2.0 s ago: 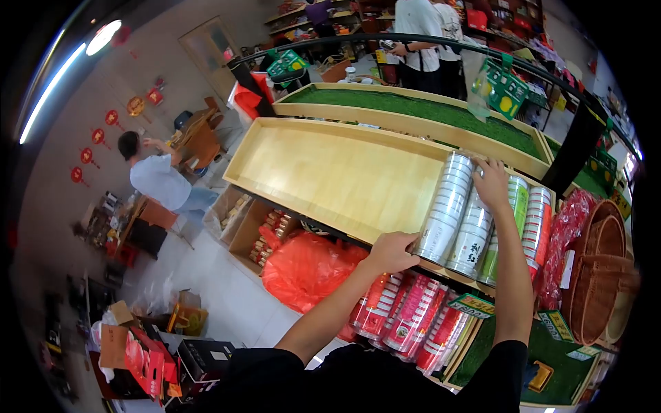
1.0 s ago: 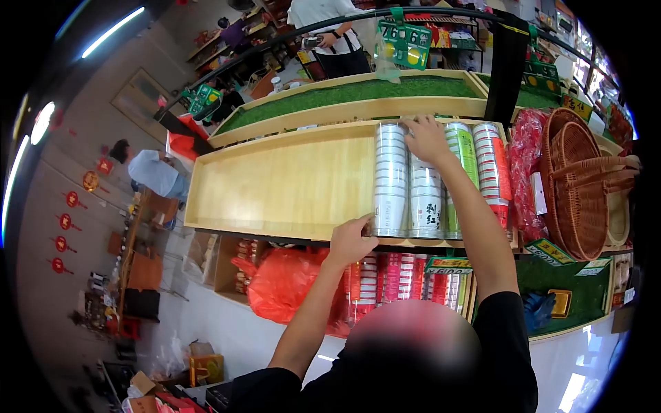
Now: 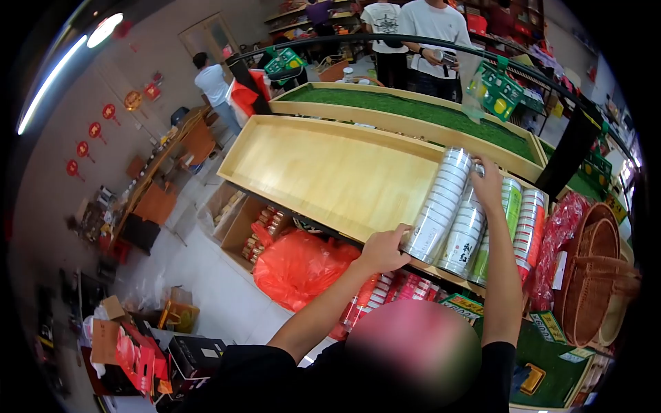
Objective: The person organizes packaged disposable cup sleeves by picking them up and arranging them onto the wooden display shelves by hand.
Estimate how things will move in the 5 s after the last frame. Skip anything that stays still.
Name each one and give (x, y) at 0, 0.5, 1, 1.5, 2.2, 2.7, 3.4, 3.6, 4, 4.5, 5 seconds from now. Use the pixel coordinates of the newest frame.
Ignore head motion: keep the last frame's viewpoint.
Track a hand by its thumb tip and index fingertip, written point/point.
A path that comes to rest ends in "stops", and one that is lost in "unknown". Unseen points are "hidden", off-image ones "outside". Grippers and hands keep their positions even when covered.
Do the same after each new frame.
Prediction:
left hand: (406, 254)/(408, 227) (405, 254)/(407, 229) (405, 253)/(408, 229) (405, 253)/(408, 232) (403, 252)/(409, 232) (405, 252)/(409, 232) (405, 252)/(407, 237) (404, 250)/(405, 237) (403, 249)/(403, 240) (352, 310)/(348, 292) (355, 344)/(356, 306)
right hand: (476, 172)/(475, 157) (473, 172)/(472, 159) (473, 172)/(472, 159) (471, 173)/(471, 160) (471, 173)/(470, 170) (472, 173)/(471, 171) (473, 174)/(471, 172) (471, 173)/(469, 170) (439, 183)/(438, 167) (383, 309)/(383, 296) (376, 280)/(384, 259)

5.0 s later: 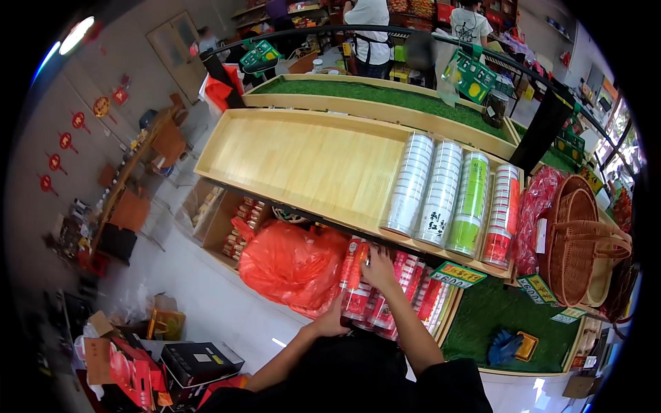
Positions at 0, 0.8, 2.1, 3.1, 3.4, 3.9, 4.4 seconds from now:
red cup sleeve with orange label: (358, 282) (356, 288) (363, 214) (383, 174) stops
left hand: (350, 327)/(346, 289) (348, 332)/(344, 304) (332, 276)/(333, 241) (361, 225)/(358, 191) (365, 227)/(360, 194) (363, 227)/(359, 198) (354, 231)/(356, 210)
right hand: (363, 261)/(369, 241) (358, 262)/(366, 243) (383, 132)/(383, 118) (392, 123)/(397, 114) (394, 130)/(402, 119) (393, 135)/(404, 124) (400, 133)/(406, 125)

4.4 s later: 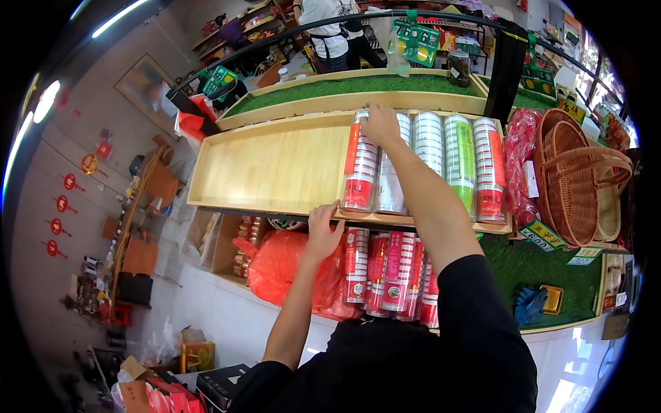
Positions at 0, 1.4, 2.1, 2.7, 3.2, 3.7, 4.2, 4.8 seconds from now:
pink cup sleeve: (399, 271) (399, 276) (382, 283) (322, 261) (305, 190) (312, 169) stops
left hand: (342, 222)/(338, 201) (382, 316)/(377, 292) (369, 329)/(370, 290) (327, 312)/(320, 273) (310, 237)/(299, 204) (315, 205)/(313, 182) (315, 206)/(312, 174) (307, 189)/(312, 180)
right hand: (364, 117)/(368, 108) (392, 245)/(400, 229) (371, 270)/(387, 244) (307, 264)/(315, 233) (301, 236)/(309, 206) (316, 196)/(324, 170) (320, 194)/(325, 170) (326, 190)/(326, 176)

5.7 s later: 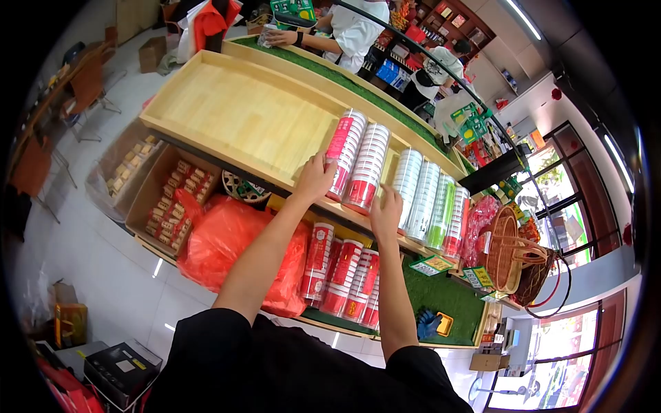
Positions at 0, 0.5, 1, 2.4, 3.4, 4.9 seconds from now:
pink cup sleeve: (342, 154) (356, 162) (348, 158) (355, 157) (359, 158) (352, 155)
left hand: (334, 161)/(324, 151) (334, 164)/(332, 151) (330, 162)/(327, 154) (354, 206)/(354, 194) (354, 207)/(353, 197) (345, 208)/(352, 186)
right hand: (378, 195)/(384, 183) (392, 216)/(396, 205) (373, 216)/(374, 214) (393, 216)/(395, 209) (394, 217)/(395, 211) (398, 219)/(406, 210)

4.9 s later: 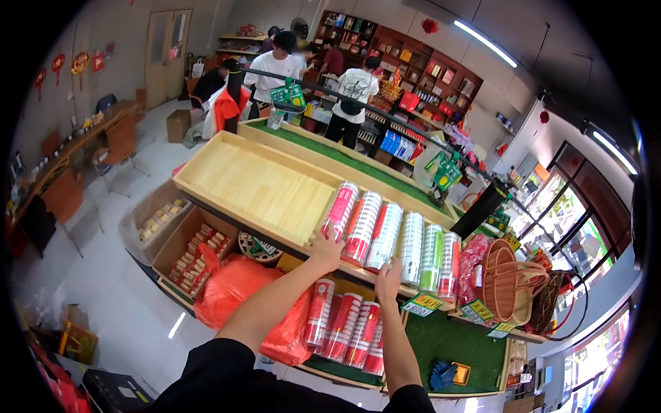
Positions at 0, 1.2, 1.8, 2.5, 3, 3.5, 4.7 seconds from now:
left hand: (336, 258)/(341, 240) (263, 216)/(261, 209) (257, 203)/(247, 196) (255, 203)/(247, 196) (254, 205)/(247, 197) (259, 205)/(247, 193) (260, 204)/(245, 192)
right hand: (385, 265)/(393, 257) (375, 289)/(387, 281) (377, 296)/(388, 277) (333, 326)/(331, 317) (319, 321)/(316, 314) (324, 314)/(321, 313) (305, 263)/(298, 260)

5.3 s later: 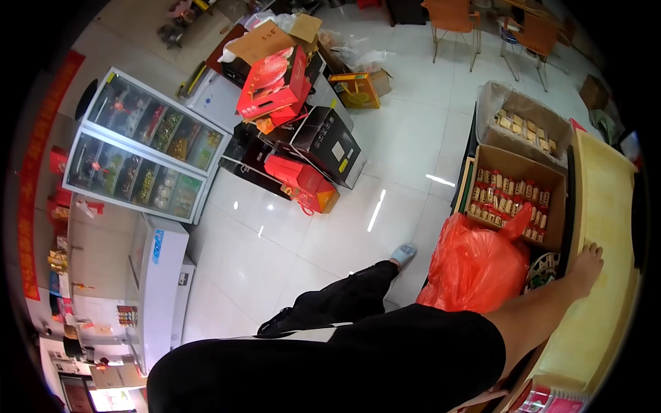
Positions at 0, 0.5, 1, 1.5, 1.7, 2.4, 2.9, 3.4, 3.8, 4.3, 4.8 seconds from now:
red and white cup sleeve: outside outside outside outside outside outside outside outside outside (326, 372) (434, 357)
left hand: (586, 282)/(595, 256) (583, 289)/(594, 269) (579, 296)/(589, 292) (473, 354)/(489, 358) (430, 369)/(447, 369) outside outside outside outside (300, 405)/(309, 410) outside
right hand: (505, 384)/(513, 372) (505, 393)/(516, 381) (497, 377)/(498, 364) (445, 390)/(447, 384) (426, 387)/(430, 383) (378, 383)/(385, 371) outside/(362, 404) outside (324, 403)/(334, 399) (325, 343)/(336, 345) (443, 329)/(458, 324)

